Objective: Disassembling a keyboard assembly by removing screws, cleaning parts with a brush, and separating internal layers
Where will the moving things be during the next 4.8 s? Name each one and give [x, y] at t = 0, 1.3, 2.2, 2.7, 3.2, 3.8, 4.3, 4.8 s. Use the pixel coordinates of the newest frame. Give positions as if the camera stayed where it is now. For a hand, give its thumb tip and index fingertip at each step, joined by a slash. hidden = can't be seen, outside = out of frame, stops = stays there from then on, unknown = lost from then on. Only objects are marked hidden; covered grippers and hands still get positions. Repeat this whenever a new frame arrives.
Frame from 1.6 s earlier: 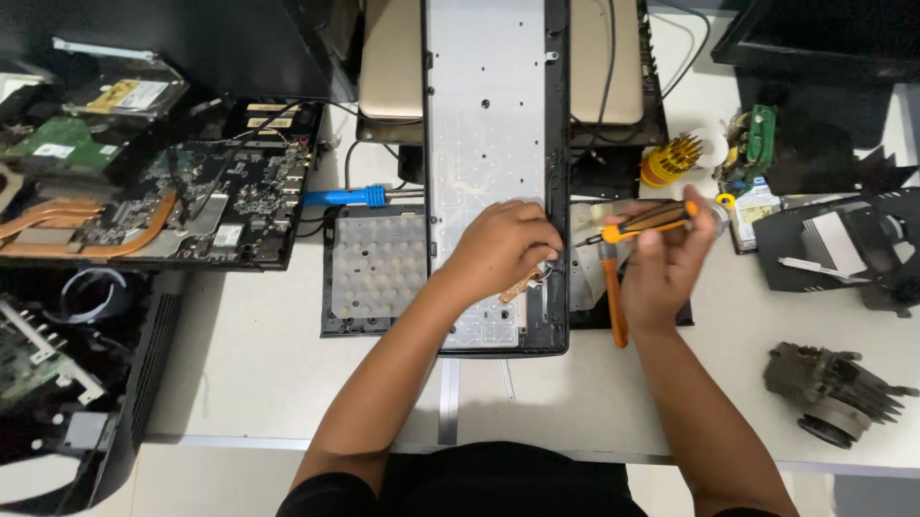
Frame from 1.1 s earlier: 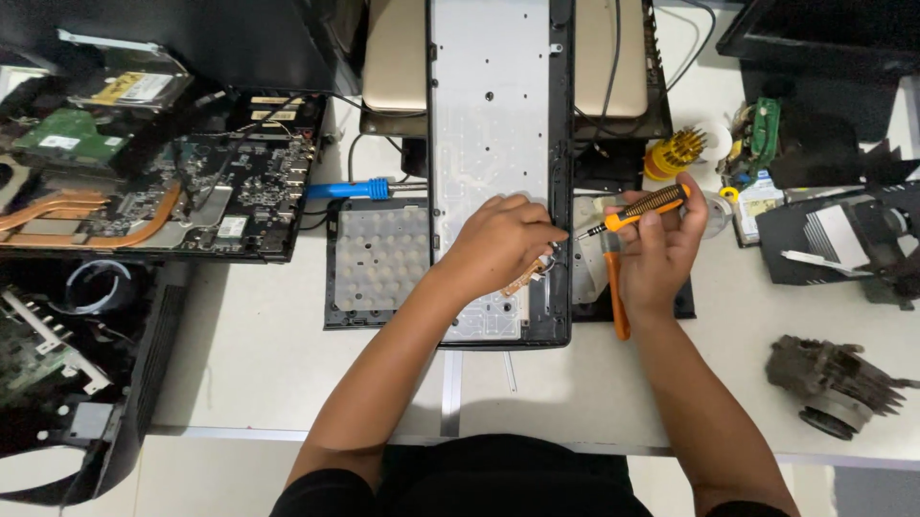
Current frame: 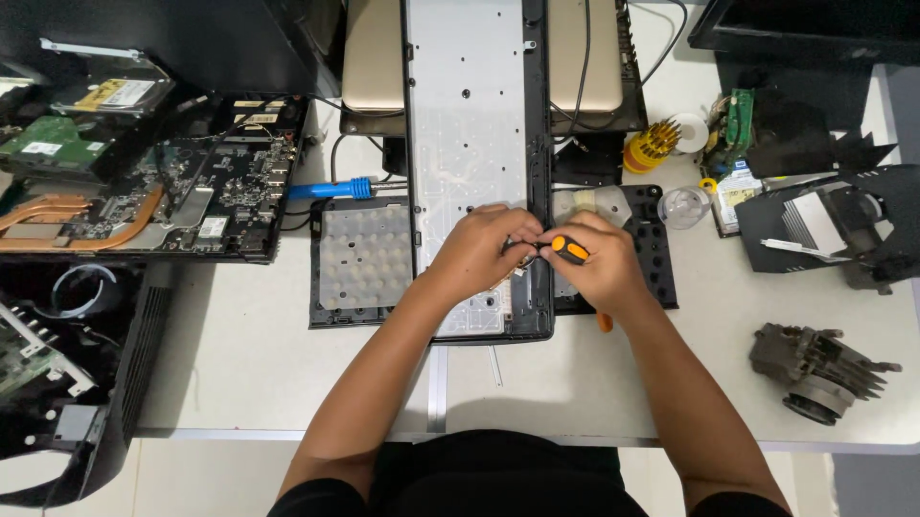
orange and black screwdriver: [566, 248] [561, 252] [557, 268] [569, 255] [567, 249] [563, 252] [570, 247] [581, 242]
small orange circuit board: [517, 270] hidden [482, 287] stops
left hand: [531, 251]/[539, 237] [533, 244]/[540, 228] [505, 242]/[516, 238] [462, 205]/[472, 176] [446, 203]/[455, 185] [517, 262]/[513, 259] [519, 265]/[513, 258] [510, 240]/[516, 237]
right hand: [543, 250]/[542, 238] [543, 248]/[548, 248] [538, 252]/[533, 243] [545, 236]/[543, 227] [554, 233]/[542, 225] [548, 248]/[541, 240] [544, 243]/[543, 238] [562, 242]/[551, 237]

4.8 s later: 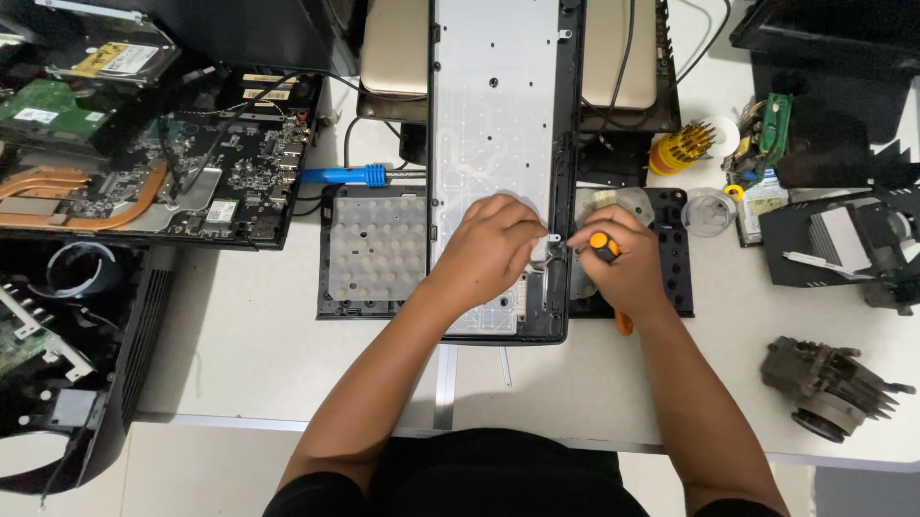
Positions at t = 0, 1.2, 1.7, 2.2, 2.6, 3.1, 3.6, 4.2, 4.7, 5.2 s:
white keyboard membrane sheet: [493, 125] [493, 127] [486, 136] [498, 132] [498, 131] [497, 135] [499, 130] [490, 135] [498, 141] [498, 146]
left hand: [533, 241]/[539, 238] [543, 246]/[551, 211] [420, 194]/[423, 163] [445, 222]/[450, 196] [497, 215]/[496, 210] [374, 299]/[376, 294] [381, 323]/[392, 310] [407, 239]/[417, 203] [418, 237]/[434, 215] [449, 247]/[440, 221]
right hand: [584, 244]/[573, 239] [580, 257]/[570, 237] [563, 265]/[551, 244] [568, 251]/[566, 236] [566, 253]/[564, 238] [568, 259]/[566, 245] [571, 252]/[568, 241] [568, 256]/[560, 243] [563, 251]/[566, 251] [556, 264]/[557, 251]

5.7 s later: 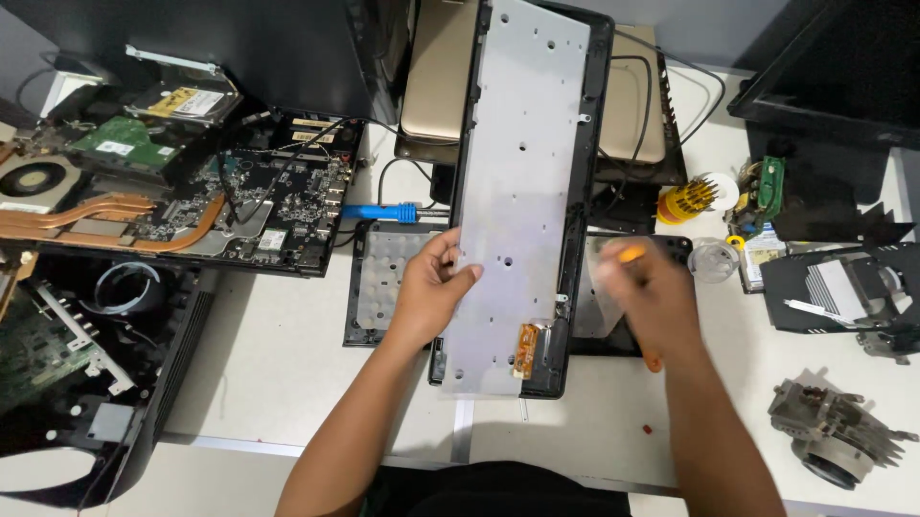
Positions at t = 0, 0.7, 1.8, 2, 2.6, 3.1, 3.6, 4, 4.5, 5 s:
orange and black screwdriver: [627, 257] [650, 104] [622, 90] [624, 93] [624, 91] [622, 92] [608, 93] [609, 110] [595, 111] [603, 112]
left hand: [477, 271]/[468, 235] [468, 272]/[449, 227] [467, 271]/[450, 227] [467, 270]/[450, 226] [467, 270]/[451, 226] stops
right hand: [602, 267]/[607, 252] [627, 89]/[673, 75] [586, 90]/[627, 84] [592, 91]/[627, 88] [597, 92]/[623, 88] [591, 114]/[610, 93] [601, 75]/[603, 94] [625, 99]/[639, 128] [598, 122]/[615, 118] [606, 100]/[638, 101]

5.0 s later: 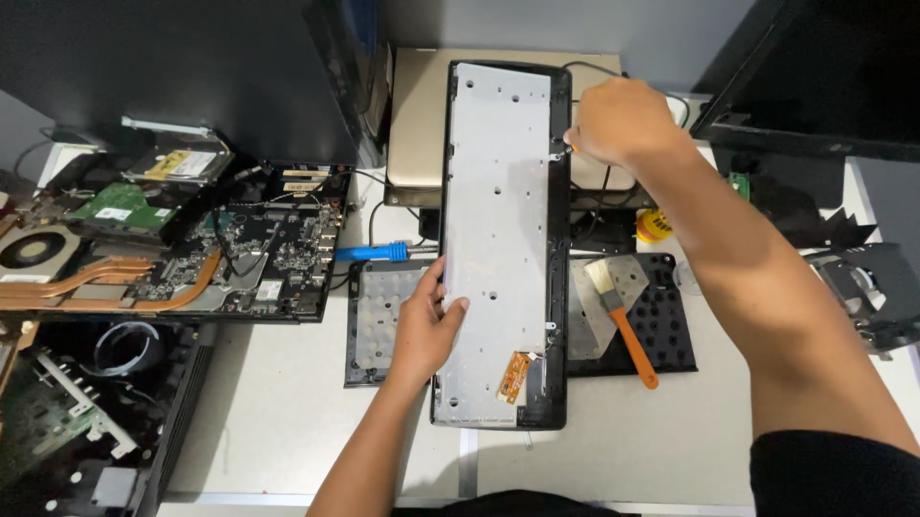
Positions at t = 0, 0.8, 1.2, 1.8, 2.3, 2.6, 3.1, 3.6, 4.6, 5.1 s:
right hand: [572, 133]/[602, 131] [563, 150]/[593, 140] [570, 148]/[586, 137] [574, 142]/[587, 156] [572, 146]/[581, 147] [579, 144]/[586, 150] [582, 145]/[589, 145] [596, 133]/[598, 155] [592, 142]/[605, 152] [600, 129]/[591, 157]

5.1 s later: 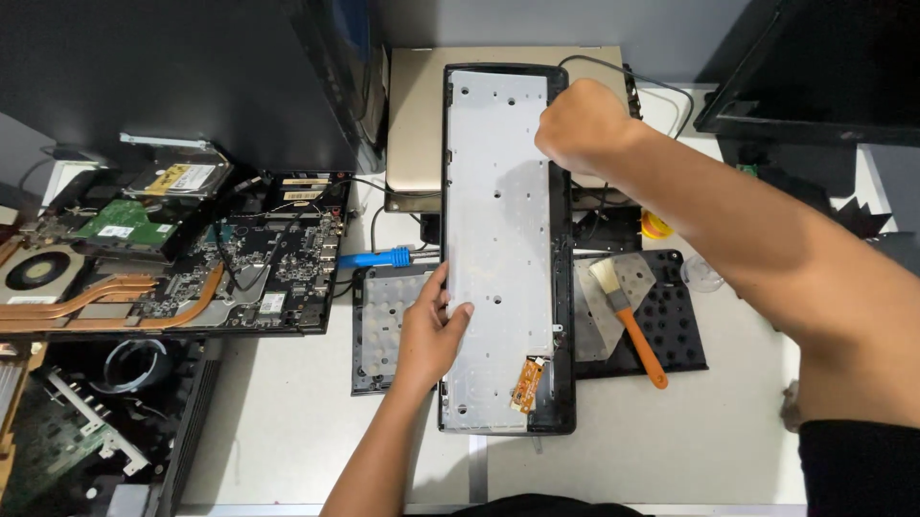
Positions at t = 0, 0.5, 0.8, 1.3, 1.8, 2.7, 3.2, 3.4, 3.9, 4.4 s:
right hand: [600, 127]/[592, 155] [586, 137]/[579, 159] [565, 147]/[586, 145] [571, 140]/[594, 143] [595, 135]/[591, 154] [575, 105]/[575, 92] [586, 102]/[585, 91] [573, 108]/[580, 92] [592, 98]/[598, 85] [568, 106]/[563, 95]

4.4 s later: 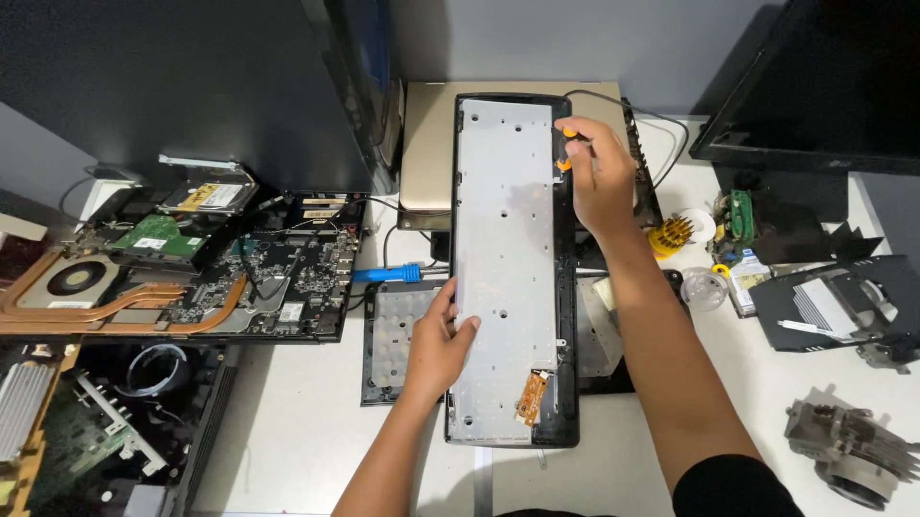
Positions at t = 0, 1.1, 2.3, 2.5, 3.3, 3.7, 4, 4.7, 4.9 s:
orange and black screwdriver: [568, 151] [611, 143] [521, 265] [527, 285] [400, 399] [405, 391] [623, 257] [574, 251] [572, 251]
left hand: [472, 320]/[452, 280] [473, 321]/[450, 278] [476, 311]/[475, 307] [476, 310]/[475, 306] [510, 327]/[495, 293] [506, 314]/[494, 273] [493, 318]/[459, 275] [462, 273]/[459, 249] [454, 274]/[451, 244]
right hand: [570, 136]/[565, 126] [612, 146]/[637, 117] [527, 261]/[551, 231] [511, 286]/[498, 268] [394, 371]/[401, 380] [410, 389]/[419, 390] [595, 260]/[595, 230] [558, 251]/[568, 229] [554, 250]/[564, 232]

